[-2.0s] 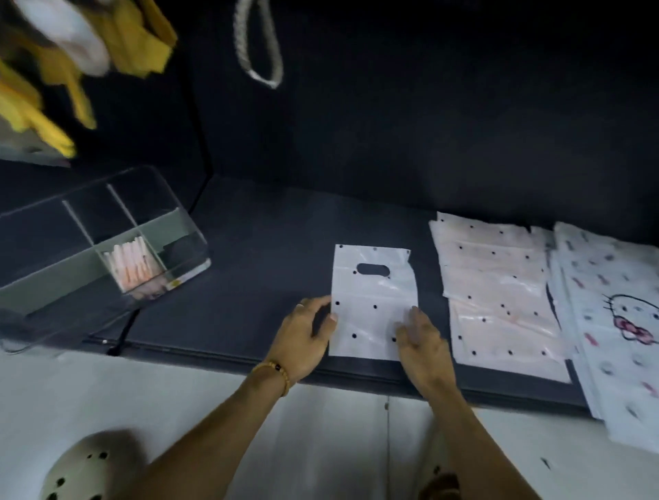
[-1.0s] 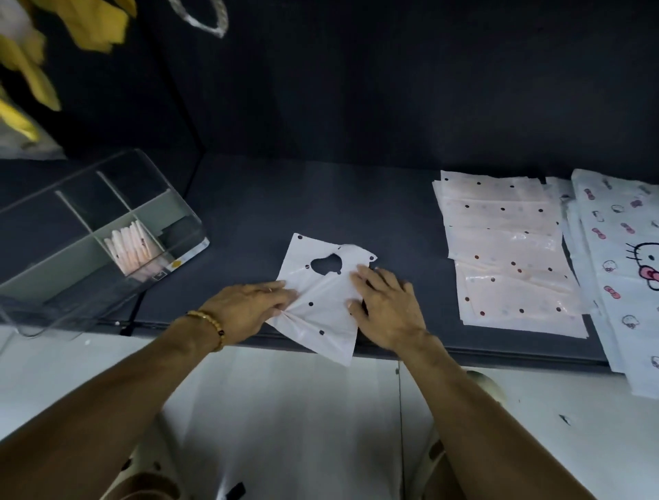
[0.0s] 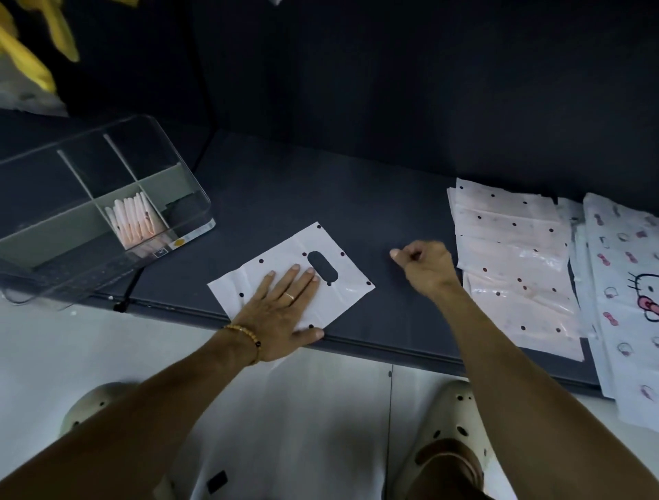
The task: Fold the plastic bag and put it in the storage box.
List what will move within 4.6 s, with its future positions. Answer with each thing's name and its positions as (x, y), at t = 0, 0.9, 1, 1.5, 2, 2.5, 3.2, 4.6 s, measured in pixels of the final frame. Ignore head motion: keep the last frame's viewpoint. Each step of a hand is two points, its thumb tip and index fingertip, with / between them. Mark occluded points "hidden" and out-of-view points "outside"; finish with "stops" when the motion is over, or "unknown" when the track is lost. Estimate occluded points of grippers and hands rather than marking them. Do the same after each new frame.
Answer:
left hand: (319, 327)/(315, 272) (252, 305)/(252, 291) (256, 289)/(253, 291) (268, 273)/(247, 281) (279, 300)/(282, 285) (281, 306)/(288, 277) (288, 306)/(296, 289) (259, 308)/(265, 285)
right hand: (393, 249)/(399, 262) (329, 303)/(348, 324) (336, 296)/(351, 318) (340, 277)/(347, 289) (337, 275)/(346, 286) (292, 302)/(292, 274) (332, 326)/(331, 321) (336, 282)/(341, 273)

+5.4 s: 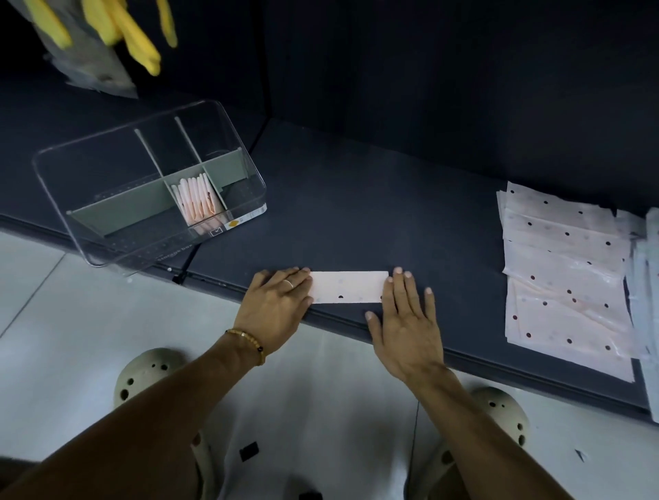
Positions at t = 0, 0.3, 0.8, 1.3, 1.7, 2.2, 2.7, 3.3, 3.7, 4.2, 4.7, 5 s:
small pink polka-dot plastic bag: (345, 287) (336, 295) (345, 276) (335, 279) (343, 279) (349, 284) (346, 282) (341, 282) (272, 243) (241, 185) (198, 182) (187, 180)
left hand: (306, 300)/(305, 281) (306, 330)/(313, 298) (339, 291)/(332, 303) (328, 276)/(317, 283) (330, 276)/(338, 269) (331, 289)/(331, 276) (327, 276)/(339, 252) (326, 267)/(330, 266) (268, 232)/(268, 229) (221, 196)/(171, 192) (189, 203)/(178, 194) (194, 201)/(180, 192)
right hand: (368, 312)/(390, 276) (352, 323)/(350, 299) (353, 293)/(350, 299) (351, 274)/(351, 281) (354, 263)/(359, 267) (345, 308)/(367, 273) (344, 306)/(367, 271) (354, 291)/(367, 268) (289, 237)/(285, 244) (262, 199)/(262, 199) (227, 190)/(227, 191) (206, 189)/(217, 190)

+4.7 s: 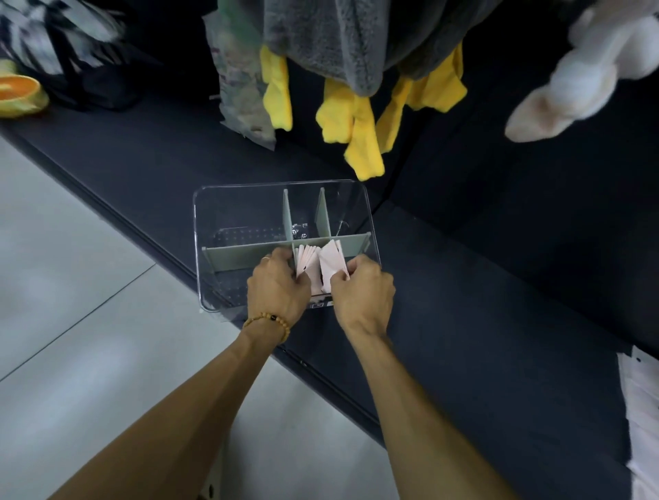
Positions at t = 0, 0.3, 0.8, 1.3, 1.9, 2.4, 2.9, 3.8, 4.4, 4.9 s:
pink polka-dot plastic bag: (643, 412) (643, 412) (643, 412) (643, 412) (643, 412) (643, 412) (643, 412) (588, 427) (462, 374) (441, 372)
left hand: (301, 270)/(293, 257) (308, 270)/(297, 257) (305, 270)/(294, 254) (309, 277)/(297, 258) (306, 280)/(309, 268) (309, 283)/(305, 258) (430, 353)/(446, 351) outside (481, 425)/(481, 404) (437, 419)/(433, 407)
right hand: (345, 271)/(344, 272) (326, 265)/(334, 267) (318, 264)/(326, 267) (334, 271)/(334, 275) (322, 277)/(312, 265) (323, 276)/(320, 255) (556, 378)/(542, 362) outside outside/(594, 465) outside/(506, 478)

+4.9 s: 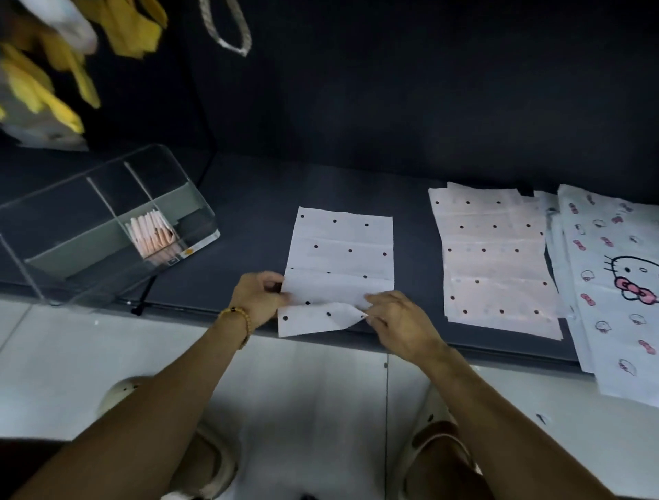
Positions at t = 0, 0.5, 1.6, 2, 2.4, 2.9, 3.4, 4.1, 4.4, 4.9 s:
pink polka-dot plastic bag: (338, 271) (326, 278) (320, 280) (322, 277) (319, 279) (319, 274) (321, 283) (322, 288) stops
left hand: (290, 293)/(288, 288) (291, 284)/(291, 281) (294, 296)/(293, 270) (296, 299)/(292, 268) (298, 297)/(295, 267) (305, 310)/(309, 284) (273, 278)/(275, 282) (277, 259)/(259, 262) (273, 266)/(271, 251) (279, 289)/(285, 256)
right hand: (367, 314)/(357, 307) (380, 246)/(366, 269) (362, 267)/(366, 274) (303, 299)/(306, 268) (365, 296)/(364, 268) (354, 295)/(348, 296) (356, 284)/(359, 284) (361, 269)/(367, 275) (361, 271)/(367, 281) (270, 279)/(285, 255)

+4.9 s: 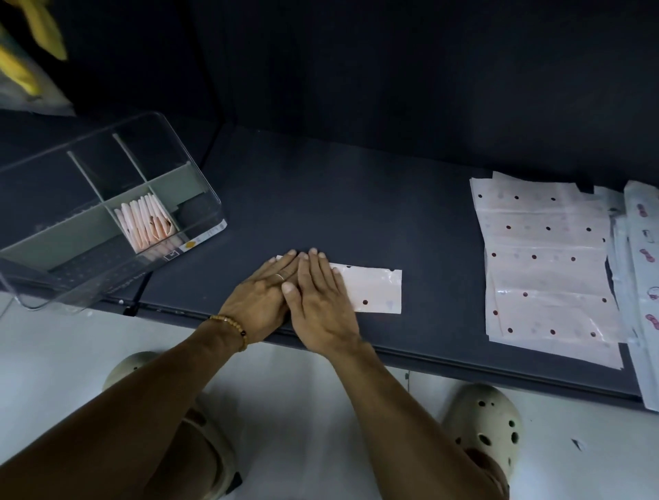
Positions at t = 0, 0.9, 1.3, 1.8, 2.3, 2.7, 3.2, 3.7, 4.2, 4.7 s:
pink polka-dot plastic bag: (345, 287) (334, 292) (332, 293) (329, 285) (325, 288) (332, 292) (335, 296) (329, 296) (314, 280) (191, 207)
clear storage box with green dividers: (103, 212) (103, 212) (103, 212) (103, 212) (103, 212) (103, 212) (103, 212) (103, 212) (103, 212) (128, 214)
left hand: (295, 293)/(303, 254) (304, 341)/(282, 307) (294, 344)/(307, 314) (314, 298)/(304, 319) (311, 289)/(296, 287) (320, 301)/(314, 284) (334, 307)/(353, 275) (312, 279)/(325, 245) (296, 268)/(295, 269) (105, 222)/(101, 229)
right hand: (286, 283)/(303, 253) (345, 332)/(344, 316) (358, 334)/(349, 312) (349, 295)/(348, 303) (347, 284)/(348, 287) (353, 298)/(360, 285) (346, 320)/(364, 290) (345, 320)/(363, 287) (330, 287)/(338, 277) (202, 205)/(197, 217)

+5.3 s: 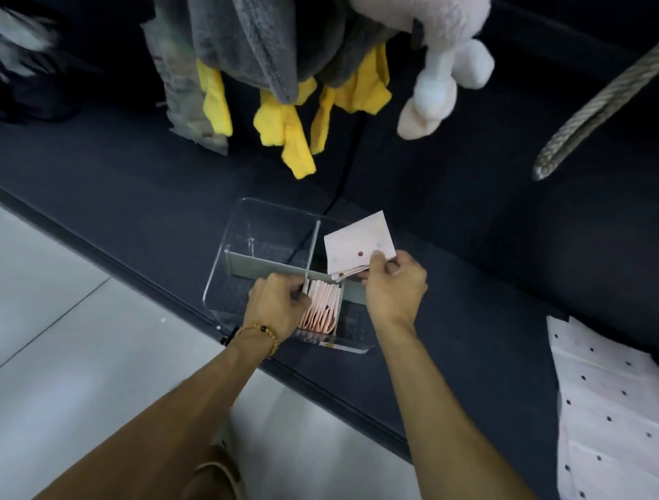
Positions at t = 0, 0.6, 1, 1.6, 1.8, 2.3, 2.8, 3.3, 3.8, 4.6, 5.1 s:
pink polka-dot plastic bag: (610, 407) (610, 407) (610, 407) (610, 407) (593, 423) (589, 419) (466, 385) (451, 392) (447, 388) stops
clear storage box with green dividers: (295, 276) (331, 268) (331, 261) (303, 246) stops
left hand: (300, 295)/(309, 293) (336, 284)/(343, 285) (339, 266)/(344, 265) (558, 425)/(559, 414) (598, 468)/(595, 431) (578, 444)/(579, 451) (448, 379)/(447, 393) (430, 386)/(425, 397) (430, 365)/(416, 358) (448, 418)/(453, 382) (450, 418)/(453, 397)
right hand: (379, 252)/(373, 264) (341, 249)/(345, 243) (389, 244)/(393, 234) (652, 498)/outside outside (626, 488)/(623, 488) (526, 457)/(520, 468) (532, 432)/(527, 454) (524, 428)/(535, 456) (447, 409)/(464, 377) (492, 470)/(492, 445)

